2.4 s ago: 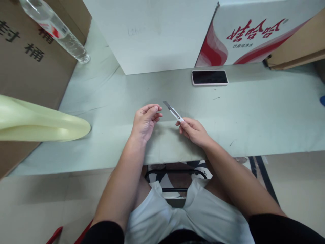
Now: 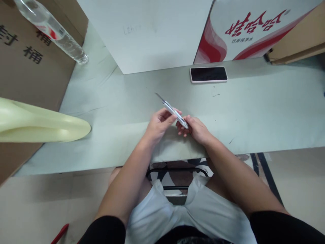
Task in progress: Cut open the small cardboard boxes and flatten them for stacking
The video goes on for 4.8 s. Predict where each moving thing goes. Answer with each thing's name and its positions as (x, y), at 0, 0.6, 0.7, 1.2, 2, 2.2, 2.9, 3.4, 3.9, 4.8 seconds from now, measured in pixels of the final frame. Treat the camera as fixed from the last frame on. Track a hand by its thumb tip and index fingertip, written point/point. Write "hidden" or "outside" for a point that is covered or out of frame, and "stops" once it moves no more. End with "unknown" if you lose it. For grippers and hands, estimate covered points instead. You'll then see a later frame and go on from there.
white utility knife: (173, 113) (143, 103) (143, 102) (134, 90) (124, 94) (129, 90) (138, 97) (134, 99) (135, 97) (128, 91)
left hand: (179, 115)/(178, 113) (142, 98)/(139, 98) (138, 97)/(140, 96) (118, 97)/(133, 86) (129, 112)/(128, 88) (128, 113)/(125, 86) (137, 99)/(130, 89) (131, 94)/(130, 98) (123, 98)/(138, 94) (133, 110)/(134, 87)
right hand: (184, 114)/(178, 128) (180, 115)/(177, 125) (180, 115)/(177, 125) (180, 115)/(177, 125) (180, 116)/(177, 125) (179, 117)/(177, 126) (178, 117)/(178, 125) (176, 120)/(178, 125) stops

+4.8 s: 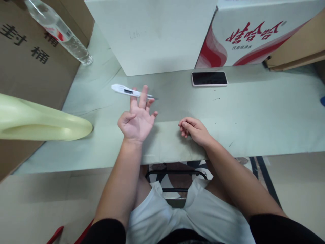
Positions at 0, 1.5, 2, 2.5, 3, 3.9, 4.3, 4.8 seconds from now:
white utility knife: (133, 93) (144, 98) (155, 115) (121, 79) (142, 97) (230, 172) (209, 136) (224, 134)
small brown cardboard box: hidden (84, 32) (84, 32) (84, 32) (99, 56) (141, 125) (147, 112) (158, 113)
left hand: (136, 111)/(138, 89) (155, 118)/(147, 92) (155, 120)/(163, 107) (127, 112)/(122, 88) (99, 108)/(95, 99) (56, 106)/(86, 97) (65, 108)/(98, 115) (110, 102)/(101, 93)
right hand: (178, 123)/(179, 127) (177, 124)/(179, 127) (174, 124)/(177, 127) (113, 96)/(126, 99) unknown

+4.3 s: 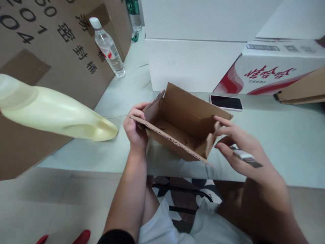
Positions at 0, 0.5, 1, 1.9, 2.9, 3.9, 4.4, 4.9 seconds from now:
white utility knife: (244, 155) (258, 156) (257, 155) (296, 160) (277, 127) (274, 153) (260, 158) (261, 158)
small brown cardboard box: (180, 125) (186, 127) (187, 128) (208, 119) (200, 137) (225, 164) stops
left hand: (130, 115)/(142, 123) (156, 114)/(147, 105) (159, 115)/(168, 112) (183, 127)/(182, 138) (194, 141)/(197, 125) (212, 161)/(219, 141) (211, 159)/(219, 142) (210, 158)/(219, 142)
right hand: (216, 144)/(213, 140) (224, 135)/(235, 120) (222, 138)/(217, 131) (265, 157)/(252, 128) (251, 130)/(261, 122) (238, 137)/(233, 131) (229, 138)/(231, 133) (232, 142)/(229, 135)

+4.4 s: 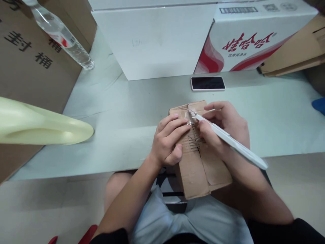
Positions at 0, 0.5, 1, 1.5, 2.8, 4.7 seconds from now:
white utility knife: (227, 138) (229, 138) (225, 138) (228, 144) (224, 143) (234, 120)
small brown cardboard box: (200, 150) (199, 149) (199, 150) (199, 150) (199, 150) (163, 114)
left hand: (182, 147)/(191, 128) (181, 146)/(192, 128) (182, 146)/(191, 128) (182, 146)/(191, 128) (181, 146)/(191, 129) (128, 108)/(134, 104)
right hand: (198, 122)/(201, 116) (202, 126)/(199, 119) (200, 123)/(198, 121) (202, 127)/(201, 129) (200, 125)/(199, 127) (221, 102)/(220, 104)

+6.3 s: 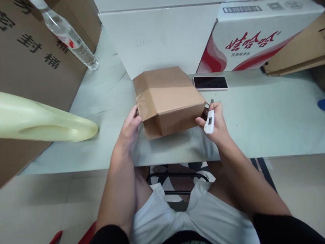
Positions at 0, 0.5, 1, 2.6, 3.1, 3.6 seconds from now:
white utility knife: (210, 119) (205, 116) (227, 111) (223, 115) (234, 114) (234, 118)
left hand: (143, 118)/(147, 104) (159, 127)/(144, 101) (147, 126)/(143, 100) unknown
right hand: (193, 120)/(207, 112) (188, 119)/(209, 110) (212, 102)/(219, 108) (207, 112)/(222, 108) (215, 106)/(230, 108) (218, 107)/(223, 107)

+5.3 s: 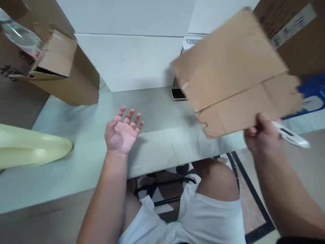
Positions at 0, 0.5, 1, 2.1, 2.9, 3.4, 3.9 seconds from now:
white utility knife: (287, 134) (307, 105) hidden (109, 104) (217, 173) (185, 156) (185, 153)
small brown cardboard box: (236, 75) (289, 63) hidden (234, 73) stops
small brown cardboard box: (63, 70) (63, 70) (63, 70) (57, 88) (127, 129) (139, 124) (137, 134)
left hand: (118, 117)/(124, 109) (138, 120)/(144, 116) (132, 120)/(139, 118) outside/(22, 156) (103, 123)/(90, 136) (98, 119)/(85, 106) (117, 125)/(110, 111)
right hand: (238, 109)/(248, 114) (291, 96)/(295, 88) unknown

